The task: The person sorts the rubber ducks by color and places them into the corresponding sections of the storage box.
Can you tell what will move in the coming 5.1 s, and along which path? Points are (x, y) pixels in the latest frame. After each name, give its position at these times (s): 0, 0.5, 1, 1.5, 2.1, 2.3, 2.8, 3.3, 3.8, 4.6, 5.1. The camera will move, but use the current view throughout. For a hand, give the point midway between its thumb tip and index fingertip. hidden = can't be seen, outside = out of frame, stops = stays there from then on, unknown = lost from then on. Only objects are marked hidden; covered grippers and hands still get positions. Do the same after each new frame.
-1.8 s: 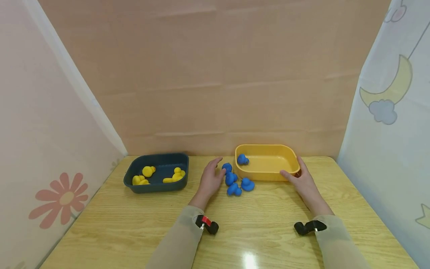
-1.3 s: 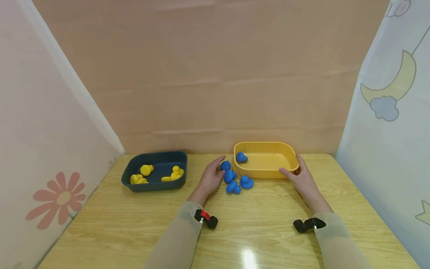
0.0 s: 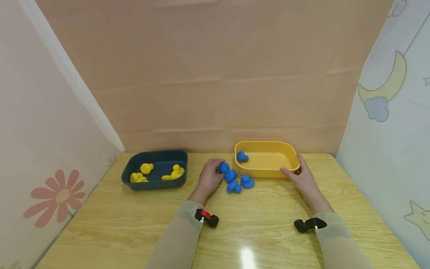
blue rubber duck: (224, 167) (222, 166) (221, 160) (230, 157) (243, 158) (244, 158) (260, 166) stops
left hand: (227, 169) (227, 167) (225, 160) (233, 158) (249, 158) (249, 159) (240, 158) (235, 163) (235, 169) (236, 174) (235, 174)

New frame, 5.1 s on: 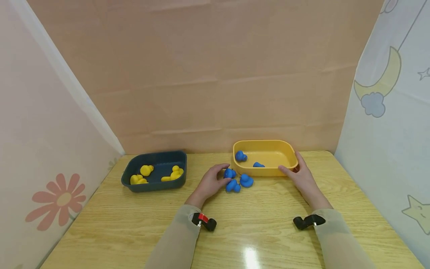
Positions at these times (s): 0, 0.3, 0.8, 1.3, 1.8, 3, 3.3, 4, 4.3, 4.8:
blue rubber duck: (230, 174) (229, 174) (229, 172) (224, 163) (229, 158) (242, 162) stops
left hand: (234, 173) (233, 173) (231, 171) (226, 163) (231, 157) (245, 157) (240, 160) (239, 175) (240, 179) (240, 185)

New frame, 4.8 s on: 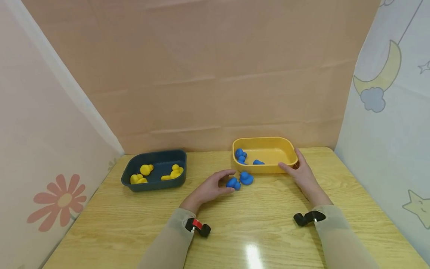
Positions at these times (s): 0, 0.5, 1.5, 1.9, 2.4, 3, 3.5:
blue rubber duck: (233, 184) (233, 184) (233, 184) (232, 181) (230, 173) (236, 159) (244, 155)
left hand: (240, 182) (239, 184) (238, 184) (236, 180) (234, 173) (239, 159) (250, 155)

